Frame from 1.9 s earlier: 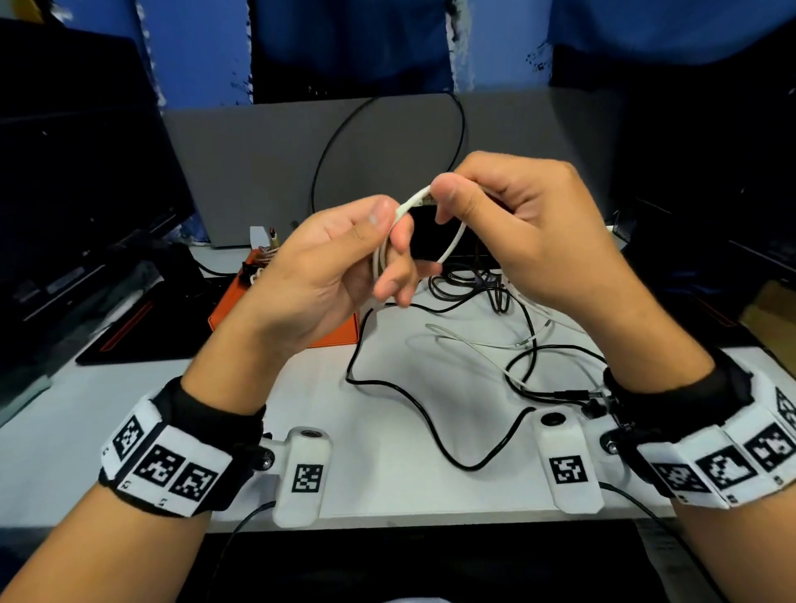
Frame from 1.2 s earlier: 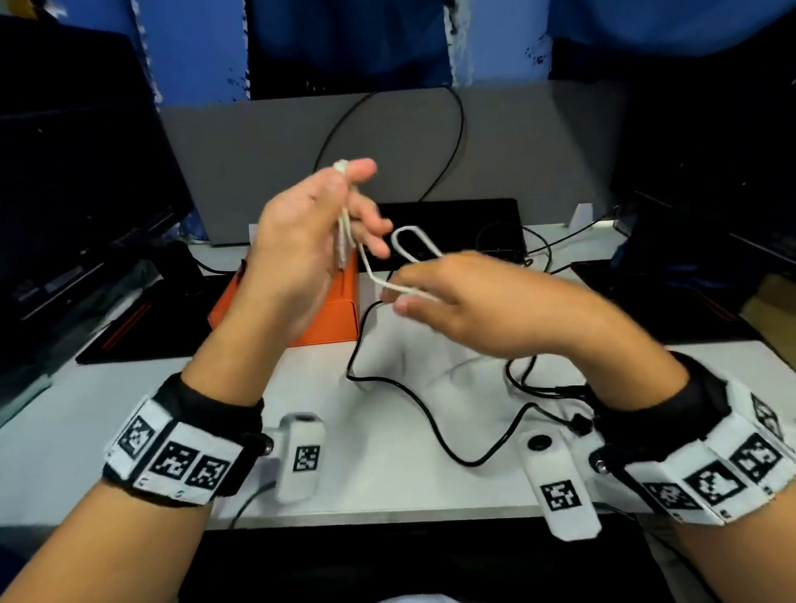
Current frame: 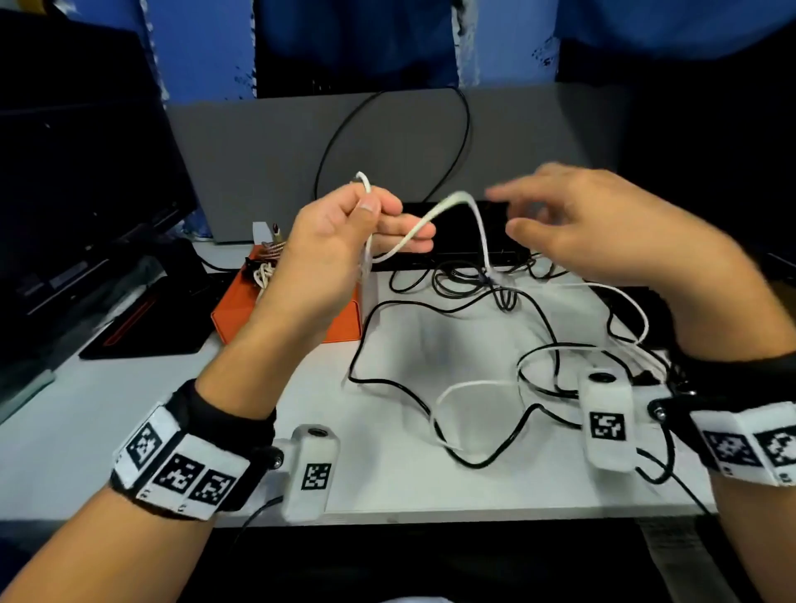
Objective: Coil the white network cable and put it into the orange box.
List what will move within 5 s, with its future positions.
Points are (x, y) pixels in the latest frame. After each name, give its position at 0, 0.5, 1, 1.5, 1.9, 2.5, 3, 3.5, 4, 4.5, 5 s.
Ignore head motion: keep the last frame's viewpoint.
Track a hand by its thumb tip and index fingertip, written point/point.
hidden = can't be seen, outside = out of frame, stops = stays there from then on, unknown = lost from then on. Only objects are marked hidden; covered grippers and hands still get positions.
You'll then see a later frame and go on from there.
white network cable: (429, 216) (420, 204) (370, 254) (410, 194) (415, 191) (407, 218) (407, 175) (403, 200) (431, 213) (369, 219) (393, 209)
left hand: (369, 200)/(399, 217) (393, 210)/(410, 243) (341, 161)/(384, 146) (386, 220)/(428, 237) (396, 206)/(438, 223) (393, 212)/(423, 259) (381, 190)/(429, 212) (396, 213)/(423, 214) (418, 236)/(442, 255) (326, 165)/(380, 152) (426, 256)/(417, 253)
right hand: (503, 222)/(477, 197) (419, 217)/(420, 225) (408, 306)/(401, 308) (436, 189)/(427, 233) (443, 178)/(443, 234) (430, 205)/(454, 255) (462, 155)/(427, 176) (429, 239)/(434, 263) (439, 177)/(443, 241) (418, 254)/(401, 231) (421, 316)/(437, 331)

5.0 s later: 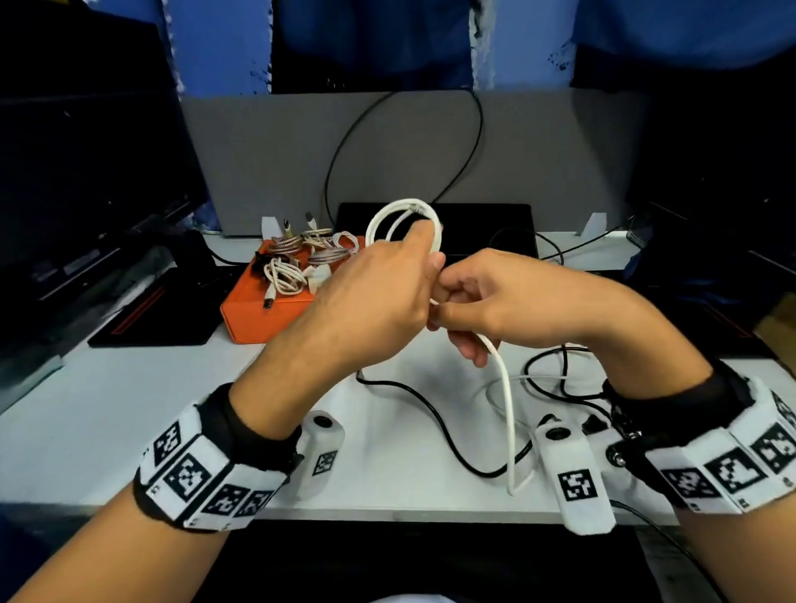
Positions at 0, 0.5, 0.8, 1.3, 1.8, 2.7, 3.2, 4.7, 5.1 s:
white network cable: (408, 209) (426, 266) (425, 207) (441, 208) (396, 188) (297, 165) (432, 248) (424, 189) (330, 176)
left hand: (439, 257)/(429, 254) (411, 265)/(443, 297) (395, 211)/(400, 240) (404, 203)/(415, 237) (365, 179)/(382, 194) (261, 141)/(261, 147) (421, 247)/(414, 282) (412, 192)/(460, 213) (276, 125)/(328, 109)
right hand: (433, 317)/(447, 331) (482, 251)/(482, 270) (495, 262)/(477, 274) (500, 215)/(501, 223) (456, 215)/(491, 112) (528, 232)/(524, 229) (504, 188)/(474, 174) (459, 176)/(421, 181) (411, 273)/(394, 239)

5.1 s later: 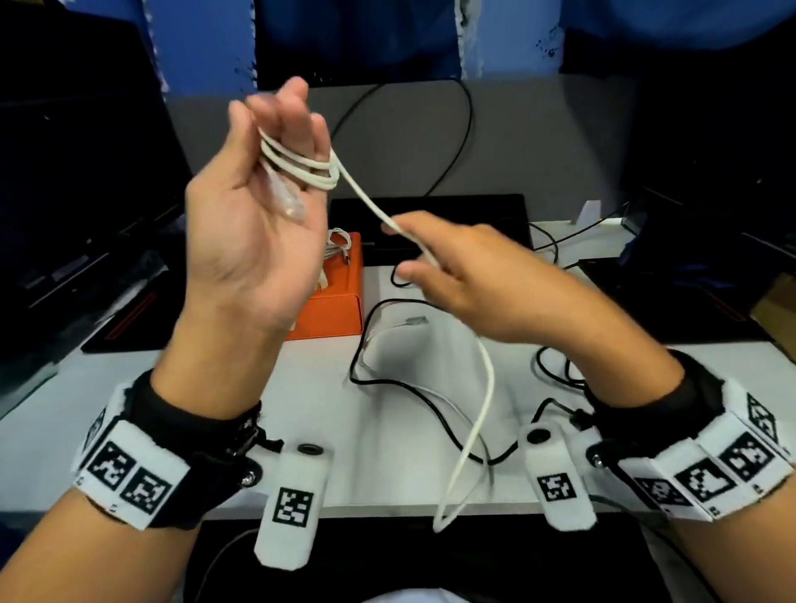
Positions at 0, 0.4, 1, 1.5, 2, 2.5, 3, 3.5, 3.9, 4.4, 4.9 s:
white network cable: (311, 172) (390, 189) (426, 189) (423, 150) (423, 144) (407, 173) (373, 225) (388, 161) (409, 160) (424, 137) (397, 143)
left hand: (253, 121)/(305, 102) (418, 238)/(410, 246) (372, 180)/(390, 203) (377, 171)/(410, 203) (380, 146)/(394, 221) (347, 149)/(362, 201) (367, 156)/(389, 205) (351, 141)/(368, 192) (361, 141)/(388, 171) (350, 131)/(399, 183) (323, 108)/(368, 137)
right hand: (398, 267)/(380, 234) (415, 312)/(435, 321) (443, 167)/(419, 201) (463, 139)/(445, 214) (466, 136)/(442, 212) (429, 187)/(409, 217) (368, 318)/(392, 339) (476, 145)/(436, 196) (426, 180)/(425, 233) (438, 158)/(426, 234) (465, 141)/(463, 197)

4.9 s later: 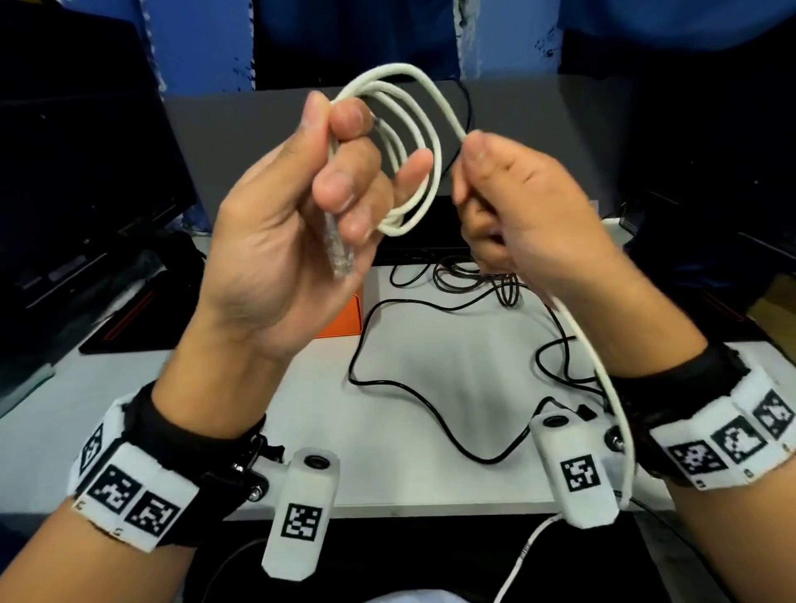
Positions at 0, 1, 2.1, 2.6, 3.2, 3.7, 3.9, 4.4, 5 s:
white network cable: (398, 143) (338, 188) (371, 220) (294, 145) (389, 200) (408, 168) (390, 219) (392, 259) (365, 148)
left hand: (324, 108)/(369, 137) (315, 122)/(357, 155) (339, 191)/(346, 234) (240, 124)/(253, 128) (418, 193)/(416, 252) (397, 175)/(417, 221) (388, 174)/(425, 243) (404, 203)/(435, 282) (287, 108)/(322, 133)
right hand: (465, 141)/(463, 197) (363, 312)/(364, 319) (465, 201)/(467, 228) (469, 218)/(465, 230) (408, 178)/(381, 161) (437, 147)/(441, 205) (434, 167)/(460, 203) (421, 214)/(448, 260) (418, 224)/(385, 184)

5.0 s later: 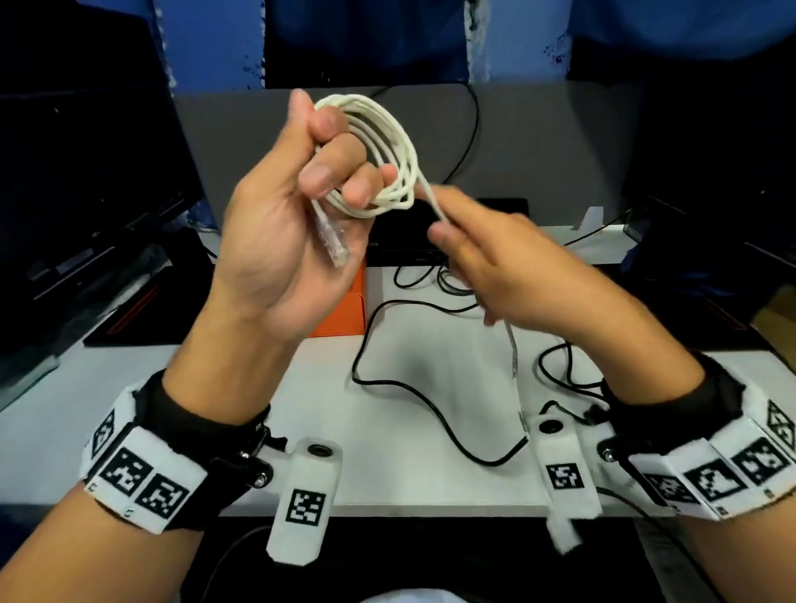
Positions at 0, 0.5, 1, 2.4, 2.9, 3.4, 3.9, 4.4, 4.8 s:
white network cable: (379, 149) (382, 184) (426, 204) (398, 208) (432, 197) (438, 198) (458, 262) (457, 225) (454, 226)
left hand: (304, 107)/(340, 133) (425, 216)/(401, 251) (403, 189)/(394, 245) (444, 235)/(413, 271) (373, 153)/(391, 221) (408, 178)/(442, 234) (442, 240)/(430, 267) (452, 234)/(445, 264) (440, 243)/(429, 267)
right hand: (428, 225)/(396, 185) (415, 273)/(447, 291) (442, 188)/(415, 211) (426, 297)/(443, 325) (448, 168)/(438, 234) (478, 144)/(445, 207) (431, 208)/(469, 243) (481, 145)/(476, 203) (495, 144)/(492, 189)

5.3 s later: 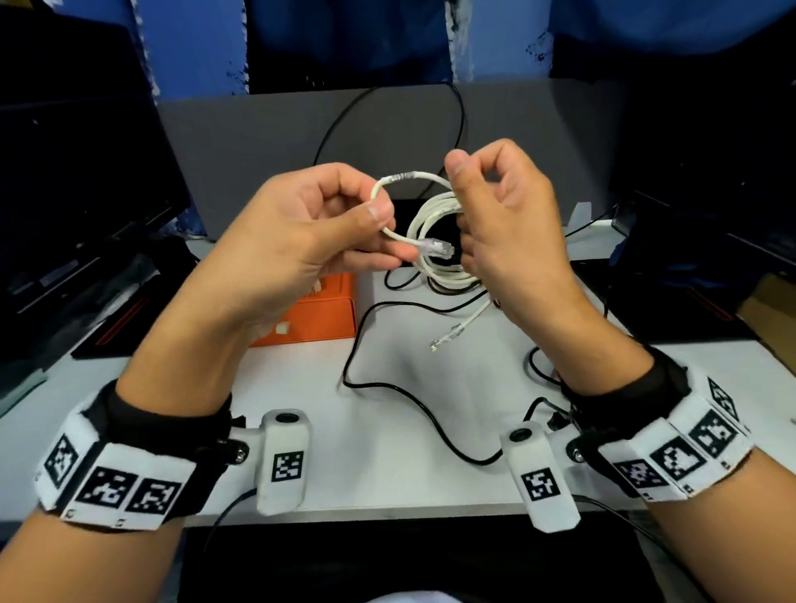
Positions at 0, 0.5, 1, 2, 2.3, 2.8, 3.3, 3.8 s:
white network cable: (435, 236) (434, 227) (422, 237) (432, 240) (399, 226) (395, 216) (399, 192) (416, 208)
left hand: (388, 208)/(386, 215) (429, 245)/(392, 233) (416, 260)/(435, 207) (417, 227)/(409, 261) (377, 210)/(370, 241) (368, 195)/(368, 233) (365, 181)/(369, 217) (390, 200)/(387, 221)
right hand: (455, 154)/(469, 190) (460, 153)/(461, 189) (448, 166)/(439, 207) (454, 169)/(450, 211) (437, 207)/(435, 243) (460, 209)/(461, 223) (430, 192)/(412, 213) (398, 228)/(407, 231)

